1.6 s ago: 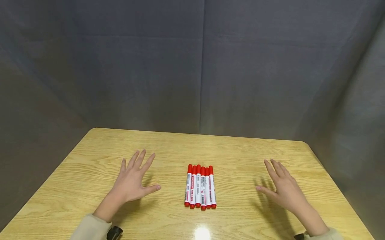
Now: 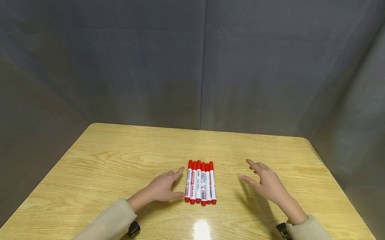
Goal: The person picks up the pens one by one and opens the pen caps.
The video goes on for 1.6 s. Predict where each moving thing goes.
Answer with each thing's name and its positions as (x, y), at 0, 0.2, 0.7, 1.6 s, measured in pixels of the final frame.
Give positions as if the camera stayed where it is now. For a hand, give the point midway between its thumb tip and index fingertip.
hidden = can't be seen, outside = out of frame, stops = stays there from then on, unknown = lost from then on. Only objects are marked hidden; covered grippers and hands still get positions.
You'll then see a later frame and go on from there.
right hand: (242, 165) (242, 165) (242, 166) (220, 161)

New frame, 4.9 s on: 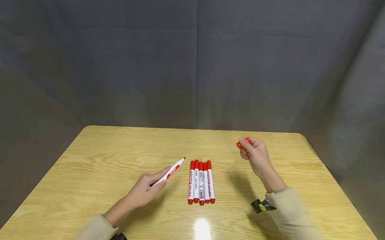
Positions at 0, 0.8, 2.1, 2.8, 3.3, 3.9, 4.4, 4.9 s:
white marker pen with red end: (168, 174) (137, 169) (107, 165) (103, 168) (106, 172) (108, 172) (106, 175) (103, 174)
red pen cap: (244, 143) (238, 152) (253, 155) (261, 155) (262, 155) (264, 158) stops
left hand: (173, 171) (149, 163) (116, 159) (111, 162) (113, 164) (115, 166) (111, 159) (118, 154)
right hand: (238, 141) (230, 152) (246, 152) (253, 152) (255, 153) (259, 155) (261, 156) (258, 158)

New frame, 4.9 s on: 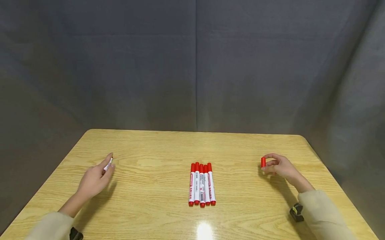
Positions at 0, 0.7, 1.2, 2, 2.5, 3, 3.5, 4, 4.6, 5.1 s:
white marker pen with red end: (192, 187) (192, 187) (192, 187) (192, 187) (192, 187) (192, 187) (190, 187) (189, 186) (188, 180) (192, 173)
red pen cap: (193, 167) (193, 167) (193, 167) (193, 167) (193, 167) (193, 167) (191, 167) (192, 167) (192, 159) (197, 150)
left hand: (119, 156) (133, 156) (150, 162) (168, 167) (176, 173) (184, 180) (188, 181) (192, 180) (191, 174) (194, 168)
right hand: (259, 160) (256, 164) (258, 163) (258, 155) (255, 152) (247, 151) (244, 152) (236, 152) (231, 153) (219, 148)

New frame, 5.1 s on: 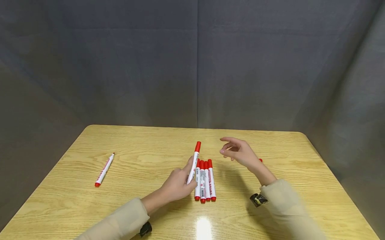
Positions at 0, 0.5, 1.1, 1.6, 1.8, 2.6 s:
red pen cap: (198, 147) (201, 147) (203, 146) (205, 146) (207, 145) hidden
right hand: (219, 144) (204, 144) (202, 144) (203, 144) (205, 143) unknown

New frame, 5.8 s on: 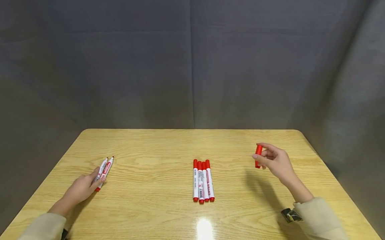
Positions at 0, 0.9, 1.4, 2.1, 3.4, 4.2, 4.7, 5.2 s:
red pen cap: (259, 150) (268, 151) (265, 157) (262, 162) stops
left hand: (109, 170) (108, 165) (113, 157) (131, 161) (167, 165) (189, 175) (193, 177) (194, 175)
right hand: (252, 148) (262, 149) (259, 155) (258, 160) (259, 152) (246, 153) (244, 154) (235, 155)

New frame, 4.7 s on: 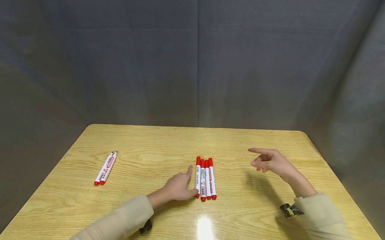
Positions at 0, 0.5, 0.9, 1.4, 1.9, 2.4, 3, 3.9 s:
white marker pen with red end: (198, 180) (196, 180) (195, 175) (200, 166) (204, 171) (206, 170) (194, 176) (161, 165)
red pen cap: (199, 161) (198, 160) (198, 156) (205, 142) (210, 145) (218, 139) (238, 136) (241, 145)
left hand: (195, 174) (197, 172) (197, 168) (202, 159) (206, 164) (208, 168) (197, 170) (165, 162)
right hand: (247, 154) (238, 155) (236, 156) (226, 146) (207, 142) (216, 133) (233, 133) (235, 143)

